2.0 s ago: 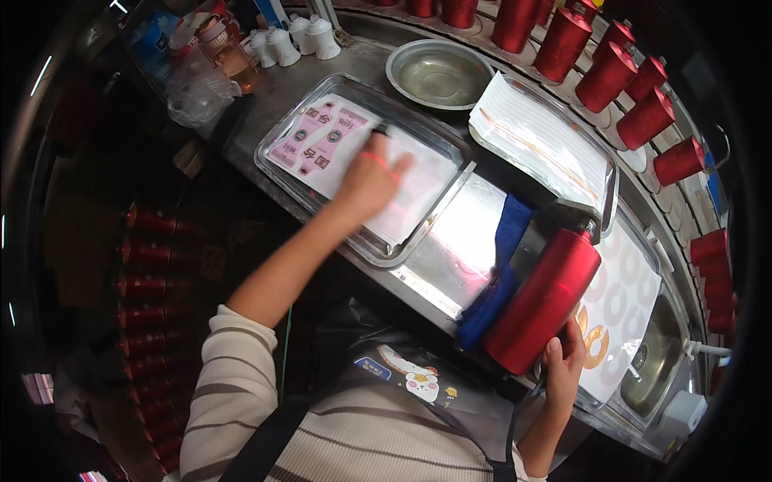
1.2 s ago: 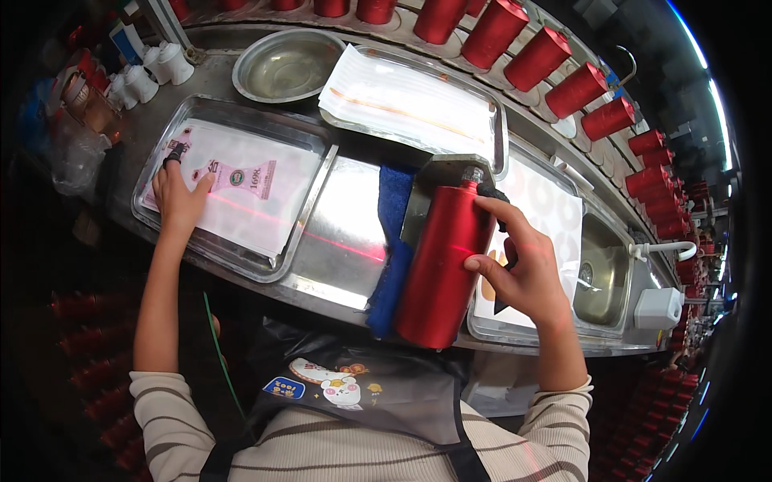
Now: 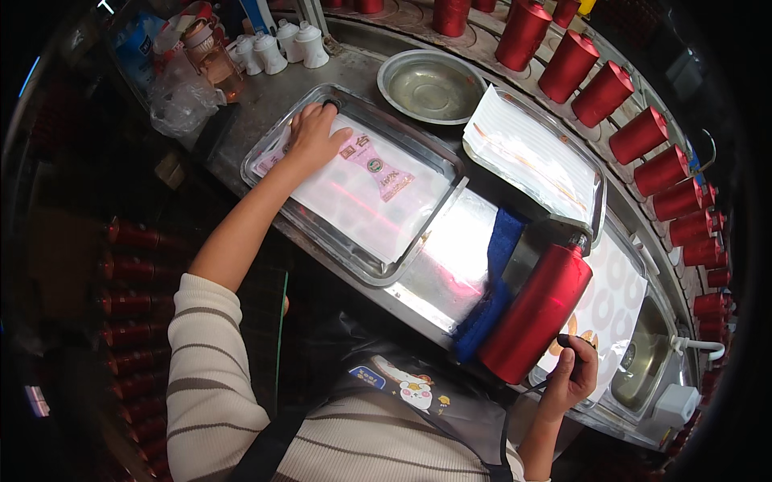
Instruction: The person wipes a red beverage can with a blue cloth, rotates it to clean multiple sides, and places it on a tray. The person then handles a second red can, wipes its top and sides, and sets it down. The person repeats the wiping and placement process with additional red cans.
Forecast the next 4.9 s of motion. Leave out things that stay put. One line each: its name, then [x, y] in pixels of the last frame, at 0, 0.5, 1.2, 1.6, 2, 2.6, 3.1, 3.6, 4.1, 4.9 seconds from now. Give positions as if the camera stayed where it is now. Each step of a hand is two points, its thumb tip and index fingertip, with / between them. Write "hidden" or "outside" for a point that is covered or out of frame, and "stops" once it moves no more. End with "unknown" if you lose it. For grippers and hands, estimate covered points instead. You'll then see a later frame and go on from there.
pink label decal with gold lettering: [374, 165] [374, 165] [374, 152] [374, 152] [377, 152] [534, 359] [530, 321] [526, 315] [530, 323] [530, 325]
left hand: [351, 137]/[335, 118] [343, 136]/[342, 115] [340, 123]/[336, 107] [343, 123]/[336, 105] [345, 115]/[343, 103] [480, 308]/[532, 262] [564, 268]/[576, 247] [539, 269]/[567, 242] [498, 354]/[540, 291] [480, 378]/[525, 274]
right hand: [568, 353]/[571, 342] [557, 349]/[566, 334] [552, 341]/[561, 328] [554, 339]/[562, 325] [552, 343]/[568, 325] [522, 336]/[560, 294] [509, 345]/[549, 315] [514, 351]/[546, 312] [516, 353]/[553, 302] [520, 343]/[561, 293]

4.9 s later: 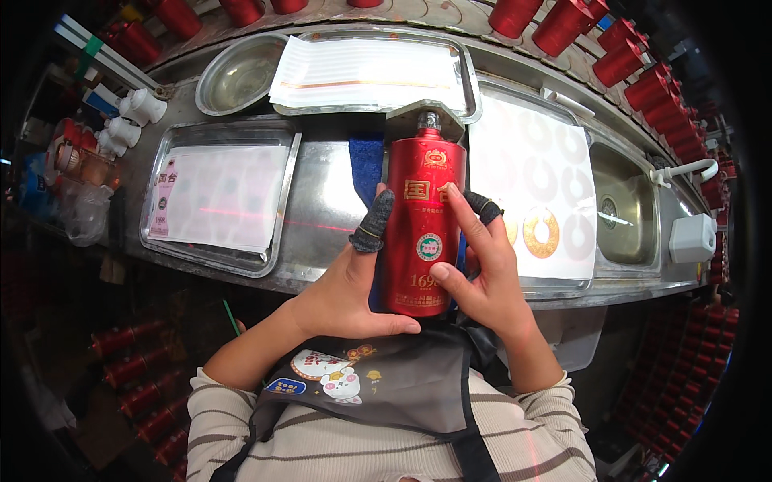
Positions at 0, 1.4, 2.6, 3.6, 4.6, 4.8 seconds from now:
left hand: [413, 326]/[390, 191] [418, 295]/[410, 199] [408, 289]/[400, 193] [417, 291]/[412, 198] unknown
right hand: [430, 268]/[449, 189] [433, 264]/[447, 177] [439, 285]/[454, 194] [436, 257]/[446, 176] [433, 264]/[441, 184] [433, 263]/[441, 183]

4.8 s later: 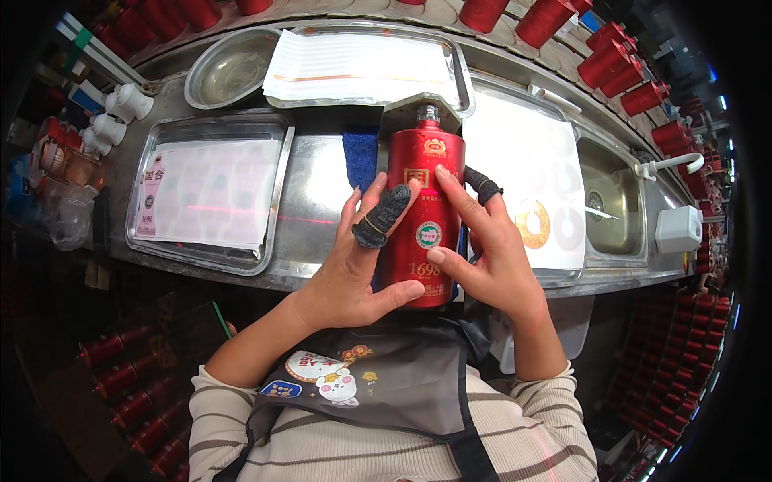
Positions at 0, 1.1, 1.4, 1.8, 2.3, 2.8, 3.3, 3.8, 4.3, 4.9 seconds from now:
red metallic bottle: [425, 216] [422, 215] [424, 215] [427, 210] [433, 206] [431, 198] [444, 198] [431, 196] [430, 215] [420, 216]
pink label decal with gold lettering: [428, 231] [430, 230] [431, 228] [435, 225] [447, 218] [450, 210] [460, 206] [446, 207] [438, 230] [426, 221]
dark blue squeegee card: hidden hidden hidden hidden hidden [480, 245] [521, 143] [482, 111] [436, 292] [456, 283]
left hand: [421, 290]/[415, 193] [414, 278]/[395, 178] [403, 282]/[365, 189] [412, 282]/[382, 190] [438, 283]/[396, 192] [445, 277]/[412, 202] [445, 280]/[409, 199] [439, 274]/[397, 192] [399, 288]/[361, 202] [411, 283]/[373, 213]
right hand: [432, 254]/[440, 174] [448, 239]/[459, 164] [459, 263]/[467, 213] [450, 271]/[469, 210] [539, 187]/[516, 177] [467, 243]/[475, 220] [495, 139]/[497, 115] [473, 114]/[477, 87] [438, 309]/[425, 310] [447, 283]/[468, 267]

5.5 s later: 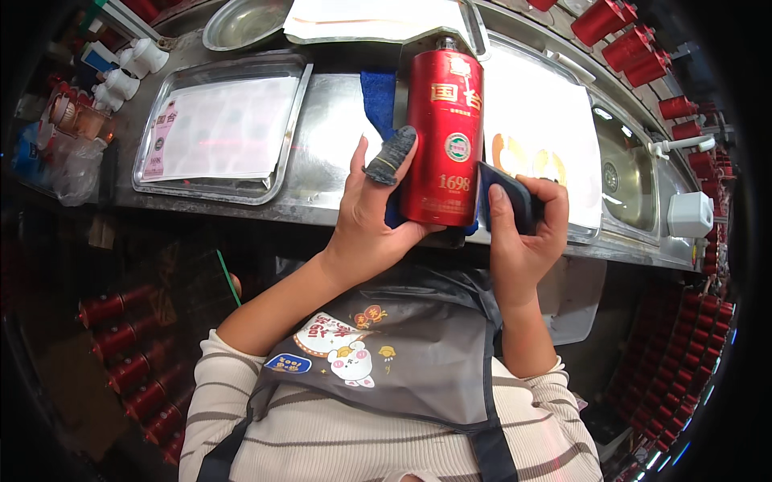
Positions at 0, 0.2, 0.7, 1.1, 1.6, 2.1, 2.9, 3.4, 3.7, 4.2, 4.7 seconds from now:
dark blue squeegee card: [507, 196] [443, 239] [430, 245] [491, 144] [491, 143] [512, 79] [492, 222] [510, 213] [491, 146] [516, 78] [493, 232]
left hand: [430, 225]/[416, 139] [435, 215]/[428, 139] [443, 223]/[422, 140] [443, 229]/[426, 144] [426, 227]/[410, 145] [422, 229]/[405, 146] [405, 251]/[408, 200] [461, 256]/[449, 232] [450, 155]/[433, 128] [424, 143]/[408, 145] [436, 237]/[441, 160]
right hand: [492, 194]/[513, 185] [432, 256]/[426, 244] [431, 255]/[420, 236] [476, 144]/[482, 123] [479, 132]/[499, 125] [498, 64]/[512, 65] [485, 209]/[499, 211] [510, 198]/[518, 204] [485, 127]/[499, 130] [504, 61]/[518, 64] [478, 234]/[498, 220]

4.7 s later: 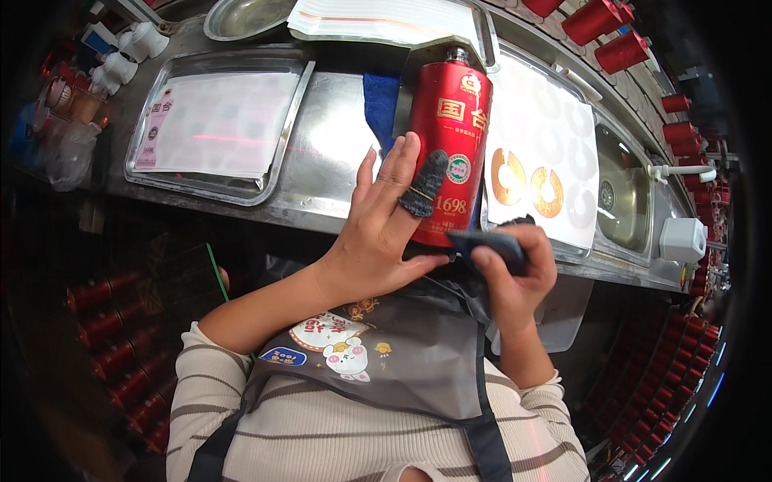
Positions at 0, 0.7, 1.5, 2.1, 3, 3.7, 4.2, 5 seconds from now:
dark blue squeegee card: [486, 249] [503, 244] [521, 204] [509, 71] hidden hidden hidden hidden
thin gold decal strip: [384, 23] [384, 23] [383, 49] [470, 4] [430, 226] stops
left hand: [429, 249]/[441, 173] [432, 259]/[427, 170] [294, 31]/[282, 19] outside [381, 212]/[365, 155] [385, 213]/[372, 161] [390, 214]/[377, 164] [387, 211]/[380, 177]
right hand: [471, 250]/[492, 238] [497, 233]/[509, 233] [521, 193]/[524, 178] [494, 28]/outside [480, 236]/[487, 243] [475, 236]/[483, 243] [471, 235]/[480, 243] [469, 233]/[475, 242]

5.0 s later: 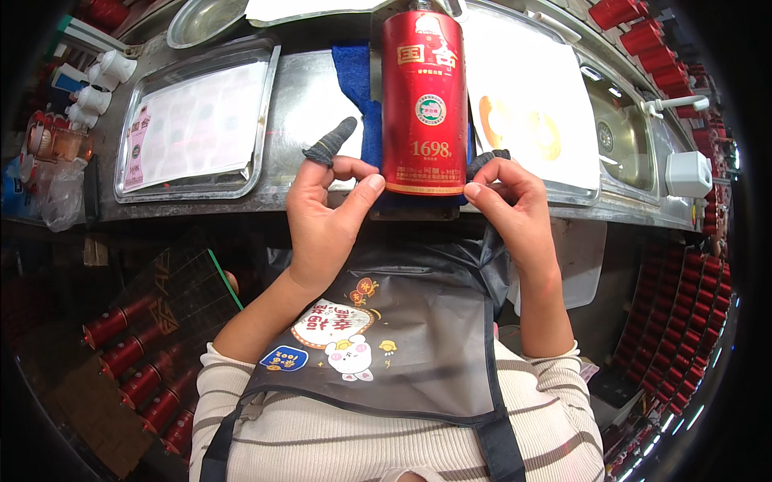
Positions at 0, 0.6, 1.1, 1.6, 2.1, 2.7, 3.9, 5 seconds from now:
left hand: [375, 178]/[361, 145] [409, 182]/[374, 113] [415, 181]/[382, 115] [406, 180]/[378, 117] [404, 180]/[378, 121] [413, 189]/[379, 120] [409, 189]/[379, 122] [401, 226]/[384, 213]
right hand: [467, 188]/[476, 196] [459, 178]/[473, 158] [451, 177]/[473, 155] [439, 183]/[472, 155] [443, 181]/[473, 157] [443, 185]/[470, 155] [453, 185]/[469, 152] [463, 186]/[479, 153]

